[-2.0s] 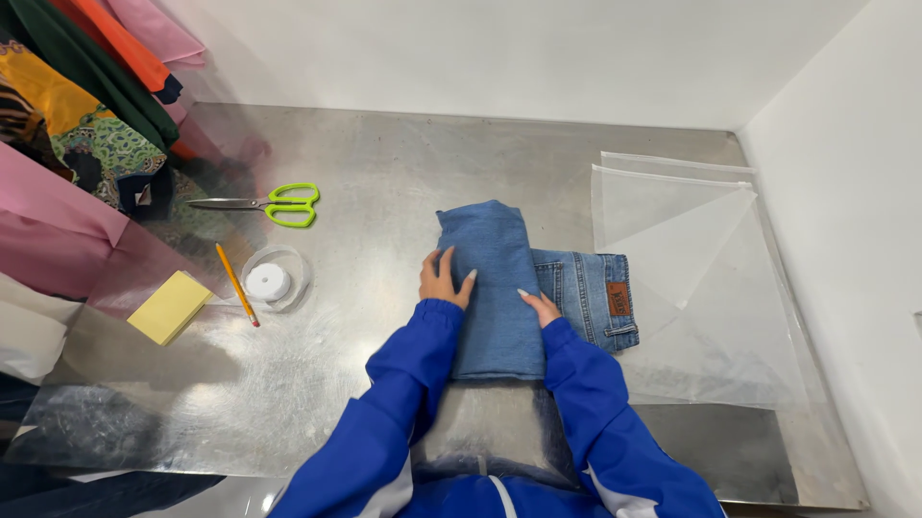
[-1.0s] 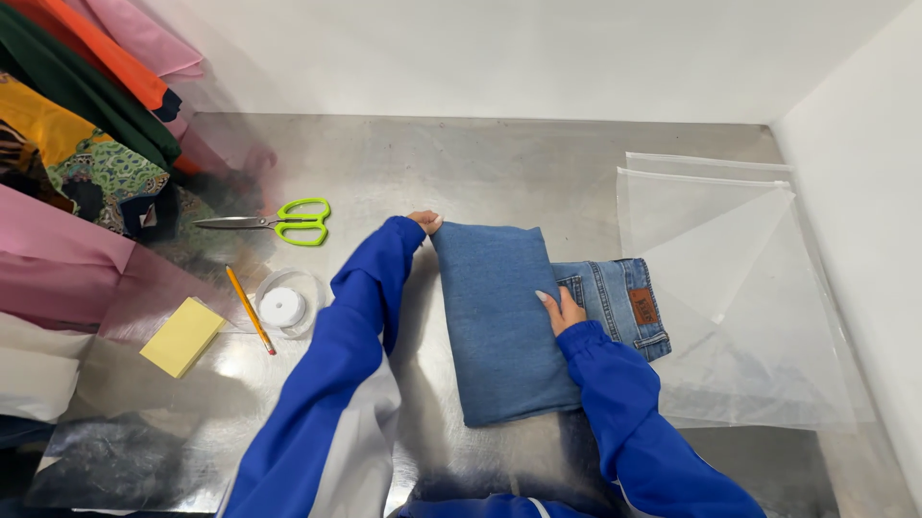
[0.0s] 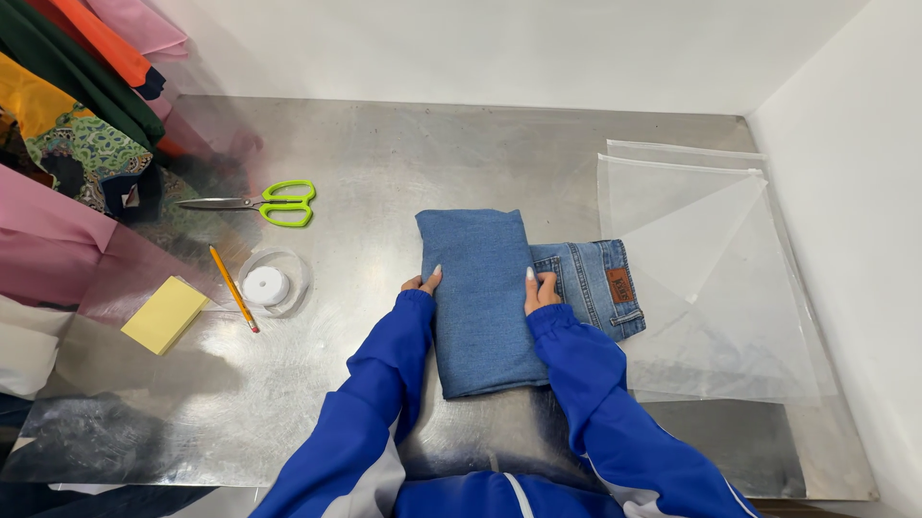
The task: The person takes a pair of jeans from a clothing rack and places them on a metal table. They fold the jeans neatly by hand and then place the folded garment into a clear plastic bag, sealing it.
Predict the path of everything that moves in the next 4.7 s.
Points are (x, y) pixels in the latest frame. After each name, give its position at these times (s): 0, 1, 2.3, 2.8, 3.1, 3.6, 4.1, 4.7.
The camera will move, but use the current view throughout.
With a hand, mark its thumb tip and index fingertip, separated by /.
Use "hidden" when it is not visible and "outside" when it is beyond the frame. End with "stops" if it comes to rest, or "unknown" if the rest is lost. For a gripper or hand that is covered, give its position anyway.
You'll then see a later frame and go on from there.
blue denim jeans: (501, 299) (541, 225) (549, 292) (540, 297) (540, 299) (543, 296) (535, 308) (470, 316)
left hand: (444, 265)/(434, 276) (569, 247)/(542, 226) (551, 280)/(547, 245) (546, 293)/(535, 255) (541, 284)/(536, 249) (535, 269)/(536, 245) (531, 364)/(474, 337) (428, 358)/(400, 335)
right hand: (534, 272)/(537, 281) (552, 249)/(524, 261) (553, 271)/(556, 234) (525, 241)/(539, 225) (542, 238)/(544, 223) (537, 333)/(546, 304) (545, 330)/(559, 304) (498, 327)/(515, 310)

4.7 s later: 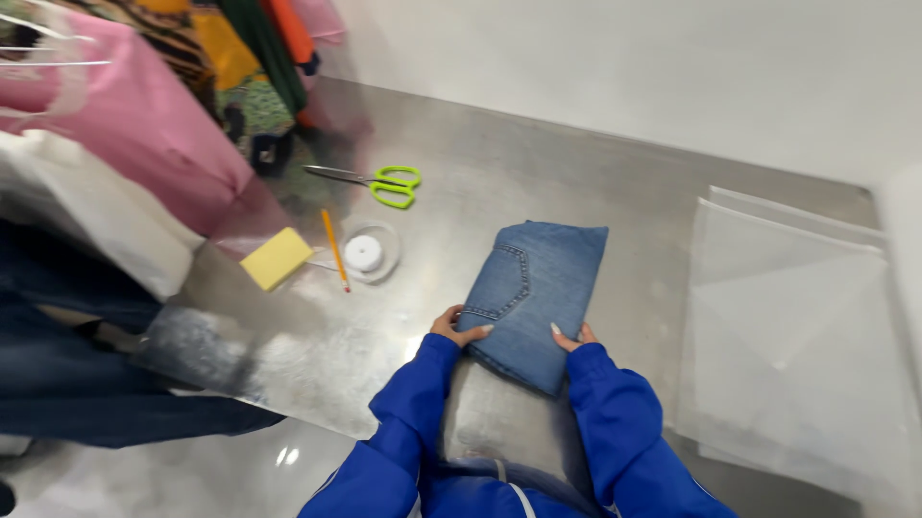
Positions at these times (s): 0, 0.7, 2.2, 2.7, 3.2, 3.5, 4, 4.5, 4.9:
blue denim jeans: (536, 302) (396, 253) stops
clear plastic zip bag: (795, 338) (795, 338) (687, 329) (597, 264) (607, 287) (608, 287) (666, 266) (670, 284) (617, 253)
left hand: (490, 331)/(466, 307) (363, 293)/(335, 283) (597, 283)/(573, 293) (541, 240)/(532, 242) (640, 335)/(636, 326) (575, 317)/(569, 319) (553, 285)/(551, 288) (574, 292)/(574, 304) (484, 266)/(480, 265)
right hand: (554, 326)/(572, 316) (437, 274)/(450, 261) (668, 345)/(678, 348) (671, 300)/(686, 302) (668, 346)/(690, 353) (630, 314)/(629, 315) (724, 304)/(707, 316) (638, 360)/(637, 343) (671, 328)/(691, 313)

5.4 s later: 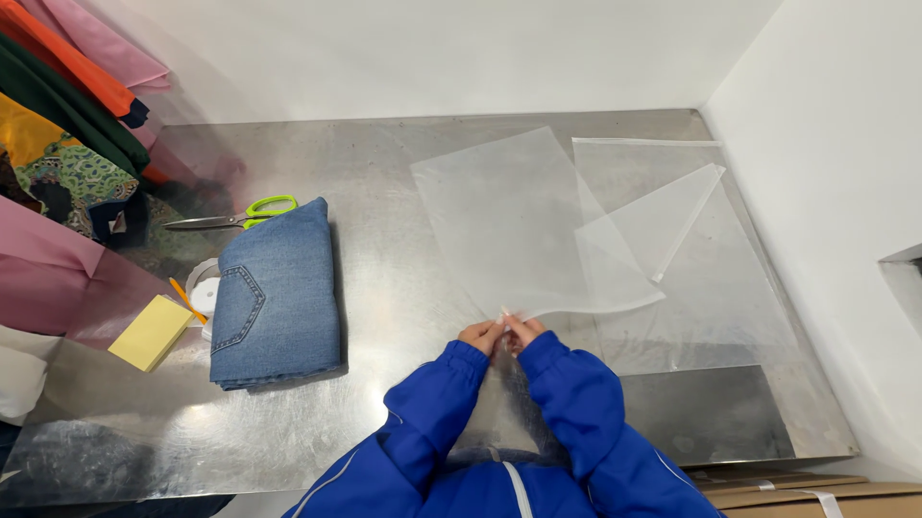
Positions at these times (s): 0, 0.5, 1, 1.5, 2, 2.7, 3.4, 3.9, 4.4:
clear plastic zip bag: (521, 230) (523, 236) (498, 236) (493, 236) (479, 240) (498, 249) (524, 245) (471, 225) (551, 215)
left hand: (509, 318)/(510, 327) (499, 310)/(496, 335) (410, 292)/(402, 315) (390, 285)/(396, 311) (498, 310)/(485, 309) (510, 303)/(512, 296) (527, 272)/(529, 276) (513, 253)/(514, 260) (557, 250)/(559, 262)
right hand: (503, 311)/(503, 317) (513, 305)/(512, 332) (603, 314)/(614, 330) (616, 296)/(618, 316) (556, 299)/(564, 319) (503, 324)/(506, 311) (511, 307)/(521, 318) (474, 304)/(487, 309) (513, 302)/(525, 311)

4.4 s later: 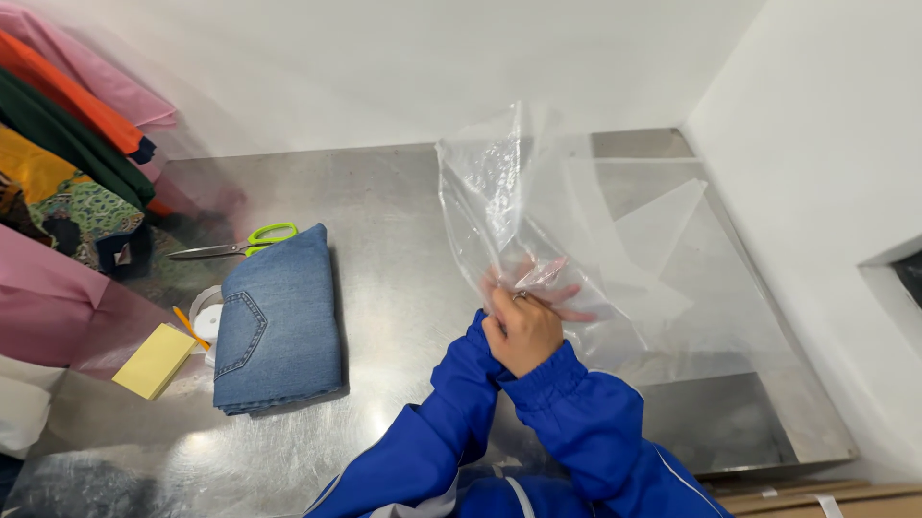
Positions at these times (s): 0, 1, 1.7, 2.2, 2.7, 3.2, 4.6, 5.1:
blue denim jeans: (279, 324) (263, 321) (275, 322) (299, 316) (367, 356) (364, 375) (453, 368) (421, 298)
clear plastic zip bag: (526, 230) (557, 288) (568, 286) (567, 293) (561, 290) (562, 290) (510, 253) (424, 231)
left hand: (534, 263)/(536, 274) (338, 344)/(311, 318) (261, 351)/(217, 378) (279, 344)/(264, 341) (295, 362)/(307, 343) (295, 373)/(306, 346) (415, 342)/(425, 342) (384, 320)/(391, 316)
right hand: (494, 315)/(505, 322) (479, 299)/(487, 303) (495, 304)/(502, 309) (489, 311)/(497, 310) (476, 312)/(478, 299) (486, 297)/(480, 289) (462, 281)/(477, 284) (501, 294)/(499, 284)

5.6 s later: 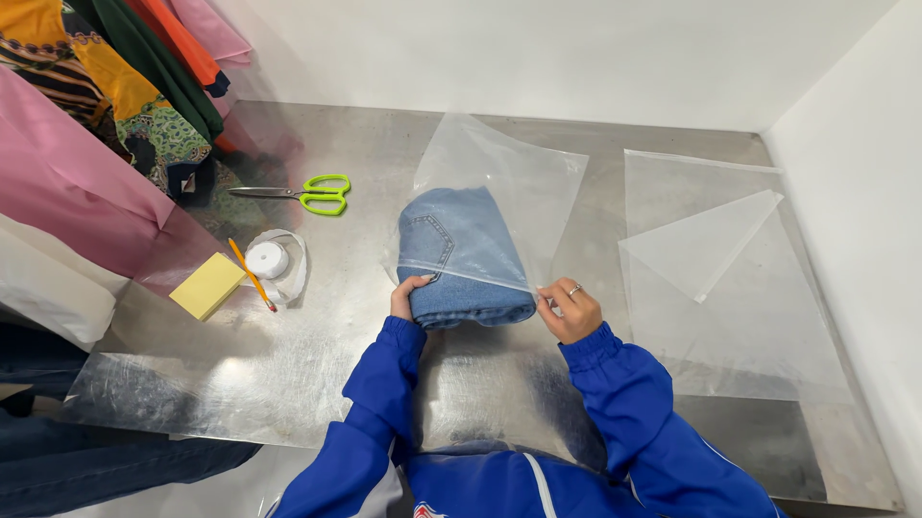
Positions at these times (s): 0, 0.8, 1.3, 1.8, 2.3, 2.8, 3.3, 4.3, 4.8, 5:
blue denim jeans: (461, 259) (463, 230) (455, 227) (464, 240) (457, 224) (461, 216) (478, 196) (484, 182) stops
clear plastic zip bag: (493, 209) (481, 212) (476, 205) (472, 225) (459, 228) (458, 238) stops
left hand: (427, 278)/(428, 272) (457, 240)/(436, 252) (436, 239)/(441, 242) (480, 265)/(443, 286) (465, 236)/(467, 247) (468, 234)/(455, 263) (478, 218)/(452, 240) (505, 331)/(507, 345) (541, 315)/(537, 344) (543, 323)/(538, 346)
right hand: (544, 291)/(541, 295) (522, 282)/(529, 266) (526, 267)/(524, 285) (521, 283)/(517, 325) (521, 284)/(533, 290) (534, 275)/(534, 292) (532, 296)/(542, 297) (540, 305)/(545, 331) (536, 314)/(544, 351) (542, 317)/(552, 357)

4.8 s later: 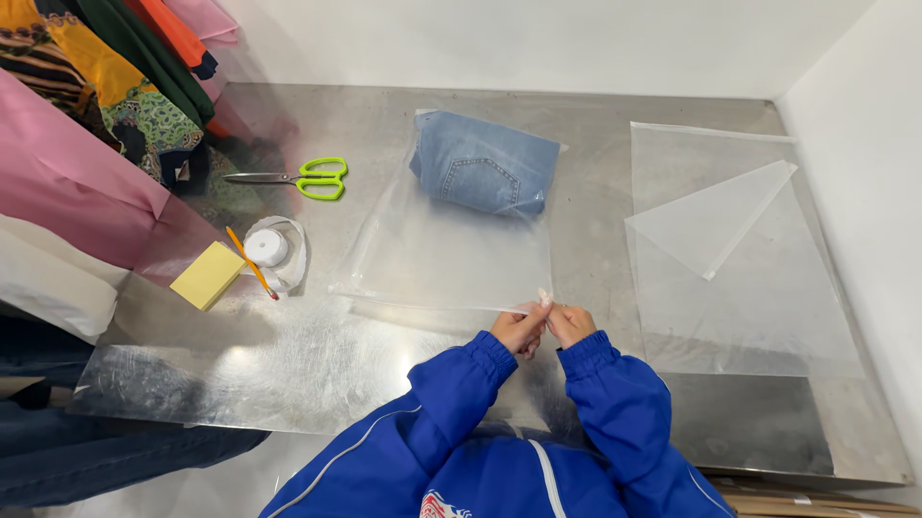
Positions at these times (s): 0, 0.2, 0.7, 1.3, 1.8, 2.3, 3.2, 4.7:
blue denim jeans: (486, 164) (486, 164) (483, 174) (488, 176) (493, 194) (492, 211) (499, 209) (515, 173)
clear plastic zip bag: (461, 219) (463, 221) (486, 227) (489, 247) (496, 265) (497, 278) (501, 276) (513, 181)
left hand: (548, 298)/(544, 328) (550, 307)/(545, 330) (436, 292)/(435, 312) (392, 260)/(387, 281) (406, 279)/(406, 285) (426, 252)/(421, 263) (417, 253)/(410, 254) (412, 175)/(404, 181)
right hand: (543, 297)/(552, 335) (549, 300)/(560, 341) (607, 289)/(628, 321) (595, 267)/(586, 285) (578, 280)/(580, 285) (569, 246)/(570, 250) (585, 254)/(588, 254) (621, 191)/(628, 189)

